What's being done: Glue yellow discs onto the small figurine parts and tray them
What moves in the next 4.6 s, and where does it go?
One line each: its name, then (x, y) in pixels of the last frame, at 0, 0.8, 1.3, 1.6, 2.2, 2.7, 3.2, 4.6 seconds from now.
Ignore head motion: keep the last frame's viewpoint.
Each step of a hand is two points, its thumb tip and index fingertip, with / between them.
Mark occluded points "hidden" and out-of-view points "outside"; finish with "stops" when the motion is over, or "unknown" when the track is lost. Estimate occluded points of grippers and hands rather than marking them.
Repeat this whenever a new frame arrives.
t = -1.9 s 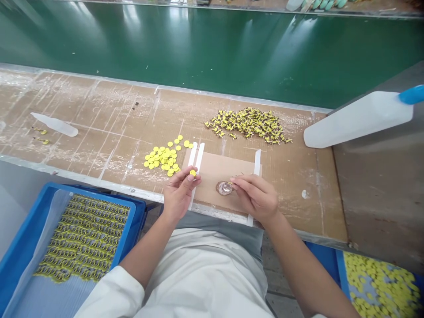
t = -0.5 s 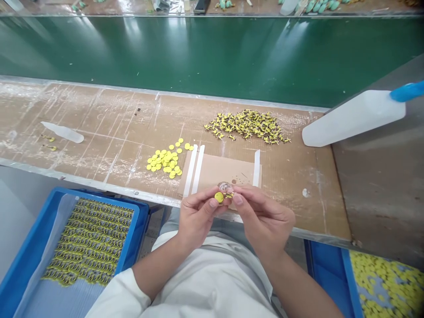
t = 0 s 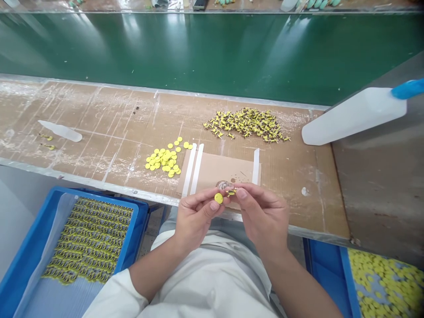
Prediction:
yellow disc: (219, 198) (220, 200) (212, 196) (199, 191) (200, 192) (201, 192) (219, 195) (218, 198)
small yellow and black figurine: (231, 193) (238, 191) (242, 189) (234, 181) (227, 183) (233, 182) (236, 193) (223, 197)
left hand: (220, 203)/(216, 190) (220, 205)/(215, 192) (212, 201)/(208, 189) (200, 194)/(196, 184) (200, 195)/(198, 186) (201, 194)/(199, 185) (219, 199)/(217, 187) (221, 203)/(215, 191)
right hand: (238, 191)/(238, 187) (244, 187)/(237, 185) (248, 191)/(249, 185) (243, 188)/(236, 181) (234, 186)/(228, 182) (240, 182)/(239, 179) (243, 191)/(241, 185) (230, 200)/(229, 194)

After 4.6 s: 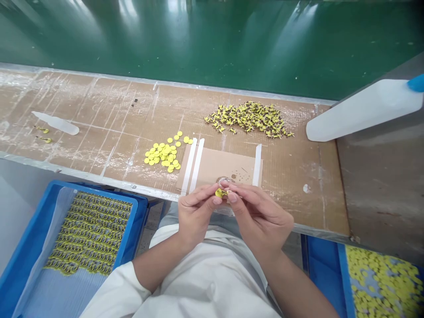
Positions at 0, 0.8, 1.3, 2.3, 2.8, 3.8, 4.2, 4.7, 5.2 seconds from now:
yellow disc: (219, 193) (220, 195) (218, 195) (214, 197) (212, 232) (166, 219) (160, 218) (158, 177) (152, 172)
small yellow and black figurine: (224, 193) (225, 195) (222, 195) (218, 198) (214, 225) (168, 213) (162, 212) (159, 174) (153, 170)
left hand: (221, 199)/(216, 187) (222, 201)/(218, 189) (221, 202)/(217, 189) (216, 205)/(213, 193) (216, 243)/(211, 229) (169, 224)/(159, 215) (159, 221)/(151, 216) (139, 189)/(129, 173) (149, 181)/(139, 165)
right hand: (231, 196)/(231, 189) (232, 197)/(231, 196) (230, 199)/(229, 196) (222, 197)/(220, 197) (220, 229)/(215, 225) (161, 210)/(162, 210) (150, 212)/(155, 210) (156, 176)/(158, 176) (152, 172)/(150, 168)

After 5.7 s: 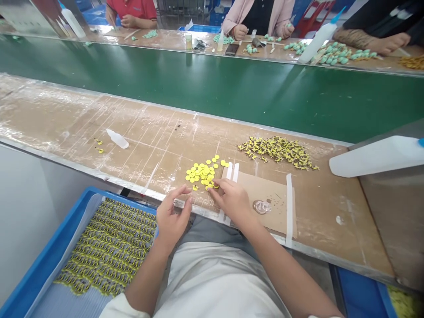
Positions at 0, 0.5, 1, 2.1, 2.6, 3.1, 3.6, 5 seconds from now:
yellow disc: hidden hidden (215, 179) (247, 220) (230, 205) (227, 202) (235, 196) (240, 189)
small yellow and black figurine: hidden hidden hidden hidden (271, 159) (265, 159) (291, 182) (273, 201)
right hand: (212, 188)/(213, 183) (211, 188)/(210, 179) (216, 184)/(212, 181) (251, 220)/(245, 209) (272, 165)/(272, 163) (269, 161)/(267, 161) (295, 186)/(291, 185) (277, 203)/(280, 198)

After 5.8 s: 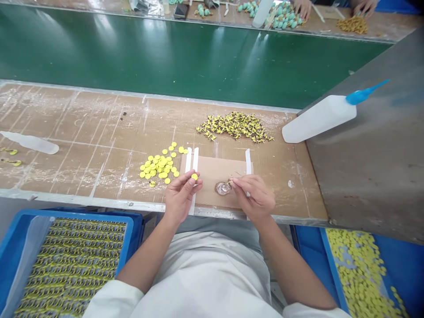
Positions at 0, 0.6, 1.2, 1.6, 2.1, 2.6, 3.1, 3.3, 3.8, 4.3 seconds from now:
yellow disc: (195, 177) (194, 177) (211, 193) (210, 194) (210, 194) (210, 196) (209, 196) (209, 197) (213, 199) (215, 224)
small yellow and black figurine: (229, 181) (228, 182) (220, 194) (218, 195) (216, 195) (214, 196) (212, 196) (212, 196) (215, 197) (218, 219)
left hand: (194, 180)/(192, 172) (194, 181)/(192, 172) (210, 197)/(209, 186) (210, 199)/(209, 187) (210, 199)/(209, 188) (211, 202)/(209, 190) (210, 203)/(207, 190) (210, 204)/(208, 190) (216, 206)/(213, 191) (222, 228)/(210, 209)
right hand: (234, 186)/(233, 182) (234, 186)/(232, 183) (228, 195)/(233, 190) (223, 199)/(229, 192) (223, 198)/(227, 192) (221, 200)/(226, 196) (218, 201)/(223, 195) (218, 200)/(222, 195) (223, 200)/(226, 196) (222, 219)/(223, 214)

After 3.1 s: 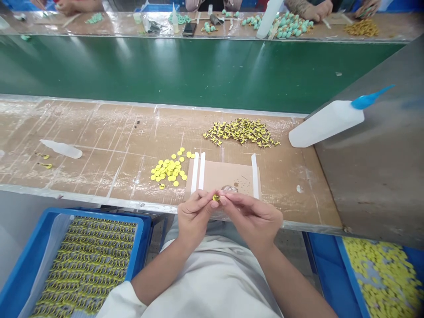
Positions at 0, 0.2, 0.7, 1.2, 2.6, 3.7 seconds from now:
yellow disc: (215, 198) (215, 199) (219, 200) (221, 224) (215, 233) (201, 211)
small yellow and black figurine: (218, 198) (218, 198) (221, 198) (223, 219) (216, 228) (205, 209)
left hand: (216, 204)/(213, 192) (216, 205)/(214, 192) (221, 207)/(219, 193) (228, 227)/(216, 210) (220, 235)/(207, 222) (200, 215)/(196, 207)
right hand: (223, 202)/(228, 197) (223, 201)/(228, 197) (228, 201)/(231, 198) (227, 218)/(228, 214) (220, 225)/(221, 220) (207, 206)/(212, 203)

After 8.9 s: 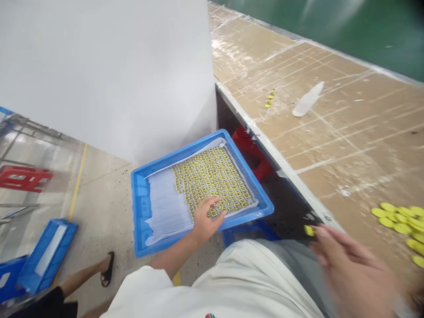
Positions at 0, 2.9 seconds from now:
left hand: (219, 211)/(217, 199) (189, 191)/(184, 186)
right hand: (304, 227)/(306, 225) (345, 233)/(344, 232)

